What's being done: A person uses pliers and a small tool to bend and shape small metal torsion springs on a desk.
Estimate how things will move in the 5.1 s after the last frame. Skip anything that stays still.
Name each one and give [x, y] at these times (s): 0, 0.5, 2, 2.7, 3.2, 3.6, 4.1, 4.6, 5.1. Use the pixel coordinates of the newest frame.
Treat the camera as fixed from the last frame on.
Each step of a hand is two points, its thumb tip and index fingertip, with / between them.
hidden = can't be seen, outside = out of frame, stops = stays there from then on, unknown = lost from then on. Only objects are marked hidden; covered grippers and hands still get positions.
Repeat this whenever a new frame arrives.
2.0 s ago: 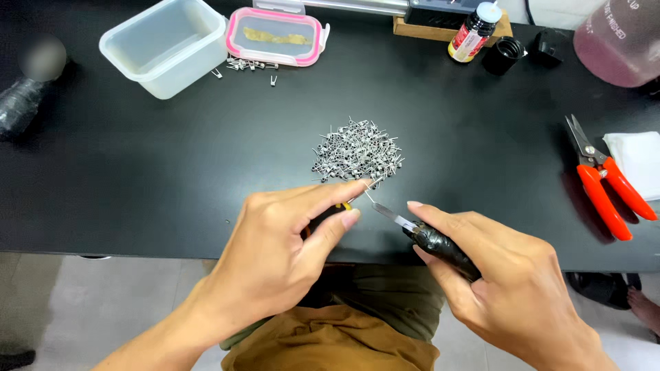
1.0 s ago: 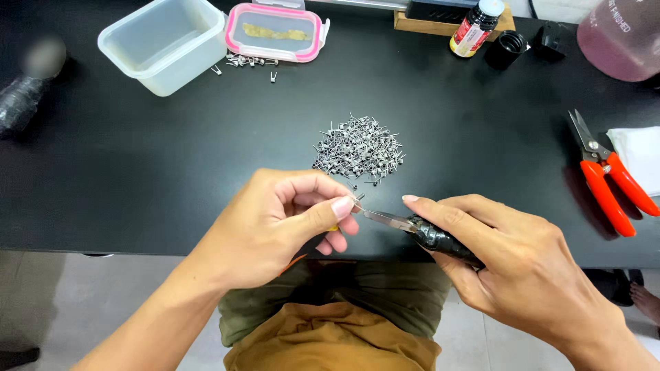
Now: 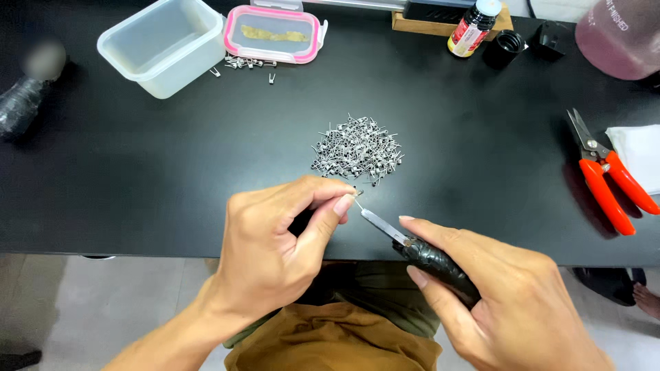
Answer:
needle-nose pliers with black taped handles: [423, 256] [467, 256] [448, 279] [456, 270] [445, 285] [442, 281] [447, 289] [445, 282] [446, 278]
small black and yellow screwdriver: [303, 220] [296, 233] hidden hidden hidden hidden hidden hidden hidden
small metal torsion spring: [356, 197] [341, 224] [346, 272] [347, 274] [350, 276] [348, 275] [348, 296] [347, 286] [353, 279]
left hand: [341, 197]/[352, 203] [339, 235]/[338, 224] [345, 258]/[340, 259] [346, 250]/[340, 257] [347, 254]/[340, 266] [345, 254]/[337, 259] [345, 288]/[336, 285] [352, 277]/[341, 273] [355, 273]/[347, 268]
right hand: [418, 273]/[410, 224] [441, 243]/[441, 215] [439, 260]/[403, 241] [439, 253]/[413, 229] [436, 274]/[400, 246] [437, 265]/[397, 244] [421, 271]/[390, 264] [425, 270]/[392, 251] [445, 251]/[401, 243]

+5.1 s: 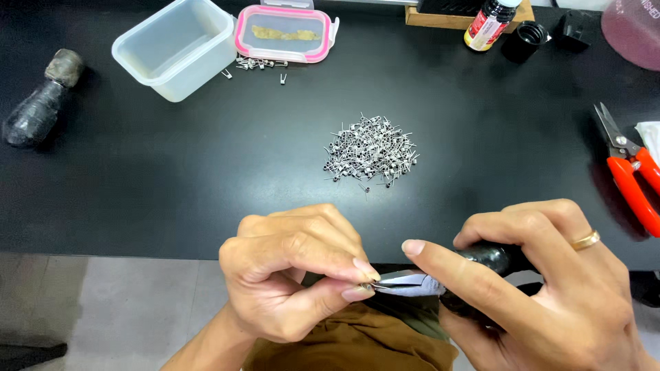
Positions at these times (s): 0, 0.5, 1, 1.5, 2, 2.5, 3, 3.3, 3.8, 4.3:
needle-nose pliers with black taped handles: [464, 284] [465, 285] [467, 289] [471, 291] [482, 267] [467, 230] [418, 276] [389, 276] [388, 278] [394, 281]
small black and yellow screwdriver: hidden hidden hidden hidden [347, 254] [362, 248] [342, 208] [343, 203] [344, 207] [340, 212]
small metal torsion spring: [367, 285] [371, 284] [370, 290] [369, 291] [402, 260] [413, 240] [385, 209] [385, 197] [387, 201] [383, 207]
left hand: [369, 280]/[361, 275] [373, 280]/[366, 275] [375, 283]/[364, 279] [371, 284]/[362, 284] [405, 265]/[404, 259] [386, 261]/[417, 246] [364, 231]/[389, 208] [372, 221]/[386, 198] [373, 220]/[386, 205] [364, 229]/[383, 211]
right hand: [463, 255]/[416, 247] [458, 255]/[418, 246] [453, 269]/[417, 250] [459, 260]/[419, 254] [404, 257]/[424, 245] [414, 245]/[432, 217] [406, 278]/[379, 252] [385, 277]/[350, 256] [382, 276]/[352, 267] [392, 280]/[356, 268]

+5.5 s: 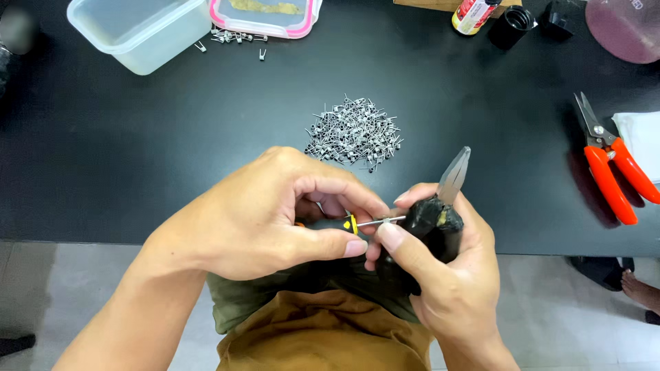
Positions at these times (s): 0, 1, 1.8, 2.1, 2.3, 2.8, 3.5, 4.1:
needle-nose pliers with black taped handles: [435, 222] [483, 242] [532, 179] [538, 184] [538, 184] [538, 184] [538, 184] [446, 184]
small black and yellow screwdriver: [338, 224] [205, 162] [260, 135] [291, 158] [300, 161] [347, 194] [329, 192] [336, 150]
small metal torsion spring: [386, 221] [278, 162] hidden hidden hidden hidden hidden hidden
small metal torsion spring: [351, 173] [351, 173] [351, 173] [351, 173] [350, 176] [415, 176] [374, 184] [384, 107]
left hand: [369, 247]/[391, 235] [220, 180]/[250, 137] [287, 143]/[294, 125] [312, 161]/[327, 148] [321, 166]/[337, 152] [373, 208]/[389, 194] [350, 206]/[372, 183] [361, 155]/[390, 111]
right hand: [385, 227]/[399, 209] [472, 256]/[453, 225] [492, 179]/[501, 148] [355, 181]/[359, 177] [354, 183]/[360, 189] [406, 182]/[406, 175] [497, 185]/[512, 128] [432, 186]/[439, 137]

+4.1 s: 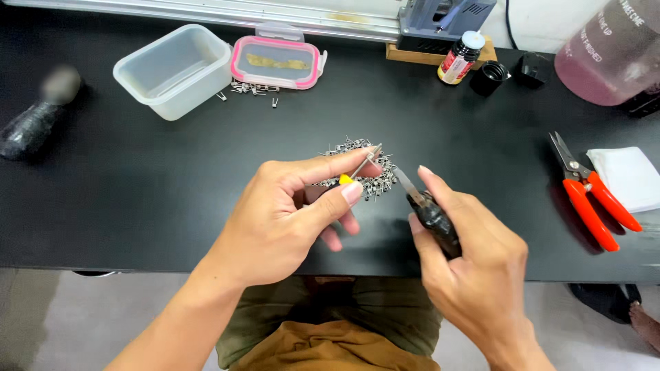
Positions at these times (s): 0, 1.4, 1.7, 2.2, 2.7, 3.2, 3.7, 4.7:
needle-nose pliers with black taped handles: [431, 214] [436, 232] [429, 230] [432, 238] [430, 236] [435, 237] [434, 235] [428, 256]
small black and yellow screwdriver: [336, 187] [343, 200] [337, 208] [338, 209] [339, 209] [338, 217] [316, 246] [305, 226]
small metal torsion spring: [371, 157] [376, 177] [373, 188] [372, 191] [370, 191] [369, 199] [363, 204] [364, 209]
left hand: [357, 191]/[380, 155] [362, 213]/[376, 163] [357, 211]/[370, 183] [357, 214]/[369, 184] [358, 210]/[370, 179] [362, 227]/[373, 183] [352, 213]/[365, 214] [349, 205]/[354, 218]
right hand: [420, 216]/[423, 175] [430, 233]/[423, 201] [421, 223]/[413, 198] [424, 237]/[415, 205] [420, 246]/[410, 210] [424, 244]/[413, 206] [427, 243]/[412, 205] [418, 270]/[409, 227]

